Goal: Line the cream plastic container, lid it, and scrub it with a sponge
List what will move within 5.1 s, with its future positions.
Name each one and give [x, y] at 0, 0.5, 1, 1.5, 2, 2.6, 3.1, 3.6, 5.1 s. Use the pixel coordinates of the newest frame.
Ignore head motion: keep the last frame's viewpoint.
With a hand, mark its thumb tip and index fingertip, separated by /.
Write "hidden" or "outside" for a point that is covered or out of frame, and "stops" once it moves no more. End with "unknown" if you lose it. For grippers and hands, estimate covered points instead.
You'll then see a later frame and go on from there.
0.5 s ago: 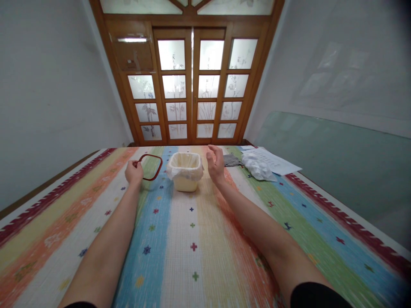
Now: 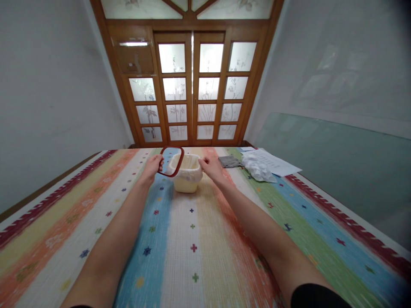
red-brown lid ring: [170, 162] [165, 161] [160, 161] [168, 159] [176, 147] [189, 154] [190, 158] [185, 156] [185, 161]
right hand: [199, 160]/[202, 165] [198, 161]/[201, 167] [202, 157]/[204, 163] [190, 160]/[188, 160] [196, 155]/[196, 156] [201, 150]/[200, 150] [206, 145]/[202, 143] [204, 151]/[198, 154] [199, 157]/[196, 162]

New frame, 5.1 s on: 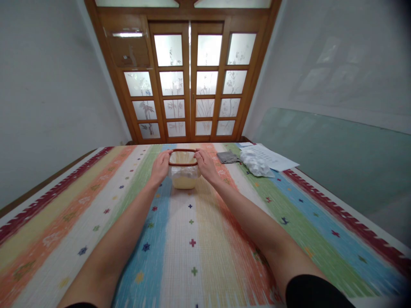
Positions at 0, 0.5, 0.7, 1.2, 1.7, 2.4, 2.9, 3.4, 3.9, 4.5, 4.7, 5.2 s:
right hand: [197, 153]/[195, 158] [199, 153]/[195, 157] [198, 154]/[194, 157] [199, 158]/[194, 160] [192, 155]/[190, 155] [176, 162]/[177, 153] [169, 164]/[170, 153] [168, 166]/[163, 158] [161, 170]/[161, 158] [160, 170]/[164, 153] [165, 169]/[170, 152] [177, 168]/[183, 151]

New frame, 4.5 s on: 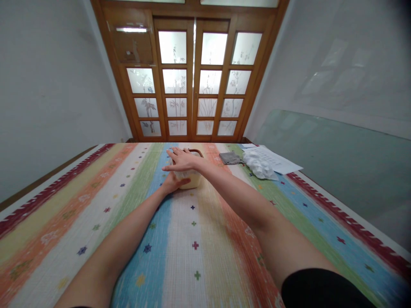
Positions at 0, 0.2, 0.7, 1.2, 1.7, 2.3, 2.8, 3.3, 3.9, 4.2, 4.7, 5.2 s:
right hand: [163, 169]/[167, 152] [169, 169]/[173, 151] [180, 169]/[186, 151] [182, 173]/[189, 153] [181, 173]/[185, 154] [180, 172]/[187, 151] [181, 172]/[186, 154] [181, 171]/[188, 152] [179, 163]/[185, 149] [177, 163]/[181, 150] [167, 169]/[168, 154] [174, 176]/[169, 164]

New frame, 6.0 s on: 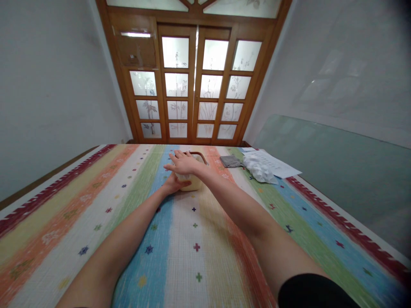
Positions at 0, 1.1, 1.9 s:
right hand: [164, 166]/[170, 155] [173, 165]/[178, 155] [192, 165]/[195, 157]

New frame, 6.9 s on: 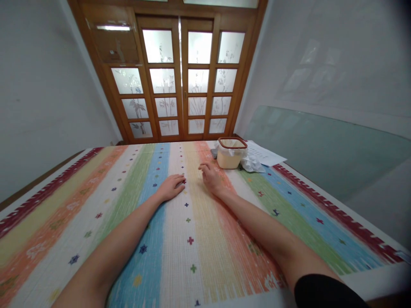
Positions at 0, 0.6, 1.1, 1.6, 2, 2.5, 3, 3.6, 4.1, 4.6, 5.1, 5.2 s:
left hand: [184, 186]/[186, 180] [182, 179]/[181, 171] stops
right hand: [206, 171]/[198, 169] [184, 179]/[183, 172] [185, 180]/[183, 172] [184, 180]/[183, 172] [182, 183]/[181, 174] [183, 183]/[182, 174] [183, 183]/[182, 174] [182, 183]/[182, 174] [183, 183]/[182, 174] [182, 183]/[182, 174] [199, 161]/[194, 159] [212, 152]/[208, 149]

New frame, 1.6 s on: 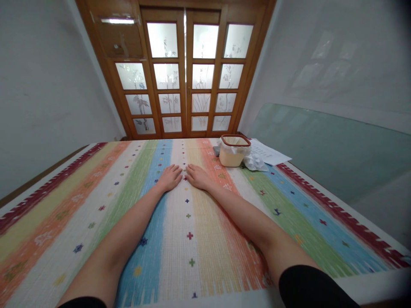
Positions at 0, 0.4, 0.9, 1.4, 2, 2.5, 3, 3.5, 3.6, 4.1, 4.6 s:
cream plastic container with white liner: [233, 151] [233, 151] [233, 151] [233, 151] [233, 151] [233, 151] [233, 151] [233, 151] [233, 151] [233, 151] [209, 162]
red-brown lid ring: [235, 140] [235, 140] [235, 140] [235, 140] [235, 140] [235, 140] [235, 140] [235, 140] [235, 140] [235, 141] [210, 150]
right hand: [186, 176]/[185, 169] [184, 180]/[183, 170] [184, 180]/[183, 171] [184, 179]/[183, 170] [184, 179]/[184, 170] [184, 180]/[184, 171] [184, 179]/[184, 171] [201, 158]/[196, 156] [214, 149]/[210, 146] [227, 144]/[228, 146] [201, 155]/[204, 158]

